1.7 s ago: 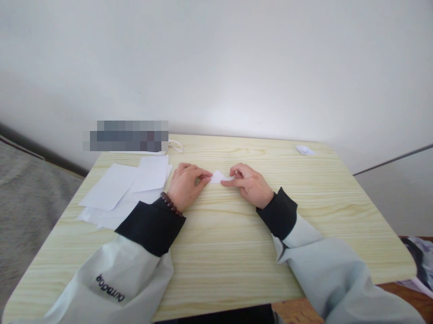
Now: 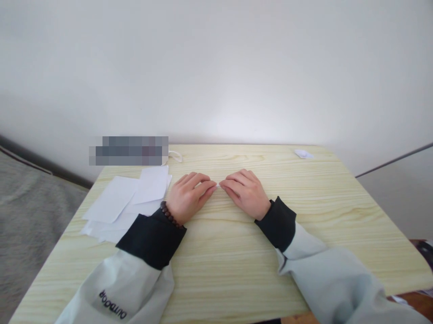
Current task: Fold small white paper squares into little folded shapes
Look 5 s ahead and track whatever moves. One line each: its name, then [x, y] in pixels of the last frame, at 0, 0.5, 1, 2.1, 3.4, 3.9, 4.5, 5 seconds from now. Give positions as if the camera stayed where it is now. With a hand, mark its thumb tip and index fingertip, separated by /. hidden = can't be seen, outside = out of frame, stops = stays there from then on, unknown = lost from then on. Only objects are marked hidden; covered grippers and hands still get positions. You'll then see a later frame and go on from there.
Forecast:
left hand: [214, 189]/[215, 186] [215, 190]/[216, 191] [206, 184]/[209, 183] [205, 185]/[210, 182] [214, 191]/[219, 188] [217, 190]/[217, 191] [214, 190]/[214, 178] [216, 193]/[214, 182]

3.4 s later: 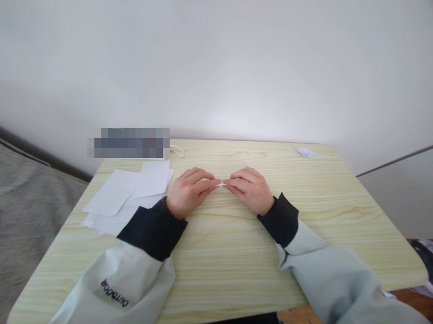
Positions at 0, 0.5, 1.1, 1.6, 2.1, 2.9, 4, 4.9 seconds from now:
left hand: [216, 186]/[221, 183] [219, 186]/[219, 187] [217, 185]/[216, 174] [219, 188]/[217, 177] [215, 182]/[216, 182] [215, 182]/[215, 182] [214, 185]/[222, 186] [210, 179]/[213, 178]

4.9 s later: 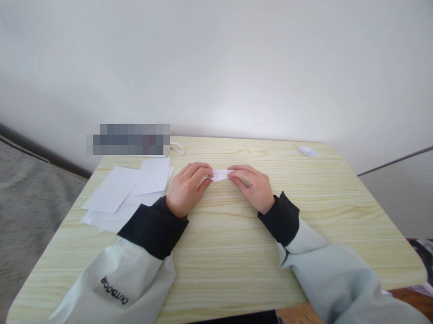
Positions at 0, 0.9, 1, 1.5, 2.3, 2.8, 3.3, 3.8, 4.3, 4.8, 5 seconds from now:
small folded white paper: [220, 175] [221, 176] [220, 176] [217, 180] [211, 187] [212, 186] [213, 189] [212, 188] [212, 188] [222, 176] [225, 177]
left hand: [211, 177]/[214, 176] [213, 178]/[215, 175] [213, 179]/[215, 174] [219, 183]/[217, 183] [225, 184]/[222, 188] [223, 183]/[220, 188] [223, 187]/[222, 191] [223, 187]/[222, 191] [224, 189]/[222, 193] [222, 182]/[222, 177] [218, 178]/[220, 174]
right hand: [233, 177]/[227, 179] [231, 178]/[229, 179] [230, 179]/[232, 176] [228, 181]/[229, 180] [229, 190]/[223, 190] [229, 187]/[226, 185] [230, 192]/[226, 198] [230, 192]/[226, 199] [227, 193]/[228, 199] [232, 179]/[230, 179] [231, 182]/[229, 179]

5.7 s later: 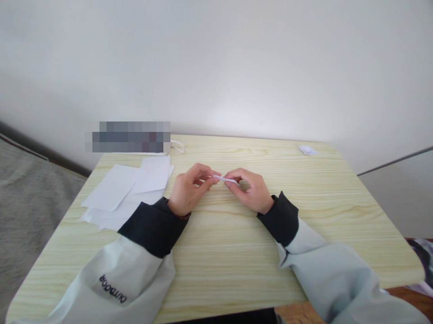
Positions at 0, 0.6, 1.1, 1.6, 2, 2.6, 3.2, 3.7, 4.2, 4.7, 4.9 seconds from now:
small folded white paper: [225, 179] [224, 178] [227, 176] [233, 174] [234, 173] [229, 177] [228, 175] [230, 175] [230, 174] [228, 176] [227, 176]
left hand: [219, 179]/[212, 177] [220, 180]/[216, 175] [221, 176]/[217, 174] [226, 174]/[221, 172] [225, 174]/[222, 173] [223, 178]/[222, 177] [221, 176]/[219, 177] [222, 174]/[219, 174] [223, 175]/[219, 173] [223, 178]/[222, 177] [222, 179]/[220, 179]
right hand: [229, 183]/[226, 182] [230, 182]/[227, 181] [231, 180]/[228, 179] [235, 176]/[233, 175] [236, 176]/[232, 175] [236, 179]/[231, 181] [232, 178]/[230, 179] [232, 179]/[230, 180] [233, 176]/[232, 177] [231, 179]/[228, 180] [230, 179]/[227, 180]

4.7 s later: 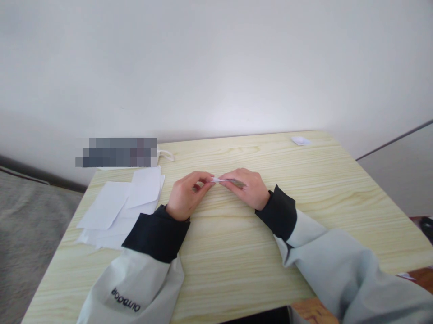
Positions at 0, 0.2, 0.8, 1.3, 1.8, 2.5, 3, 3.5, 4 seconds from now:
small folded white paper: [219, 180] [219, 180] [222, 177] [220, 180] [222, 181] [219, 170] stops
right hand: [222, 183]/[219, 184] [221, 183]/[219, 184] [223, 180]/[222, 179] [224, 180]/[221, 180] [222, 182]/[220, 183] [235, 165]/[225, 169] [229, 171]/[226, 173] stops

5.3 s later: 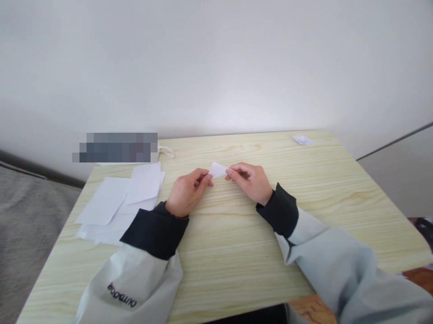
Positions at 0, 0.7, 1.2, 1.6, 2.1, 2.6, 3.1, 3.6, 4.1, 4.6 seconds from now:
left hand: [212, 177]/[211, 178] [212, 178]/[212, 180] [214, 180]/[212, 182] [211, 174]/[213, 182] [213, 178]/[213, 176] [216, 181]/[216, 162] [217, 185]/[217, 169] stops
right hand: [227, 172]/[226, 176] [227, 172]/[226, 177] [225, 176]/[224, 181] [228, 172]/[227, 177] [230, 170]/[228, 175] [228, 174]/[229, 179] [226, 178]/[225, 179] [223, 183]/[221, 184] [224, 183]/[222, 186] [224, 182]/[225, 187]

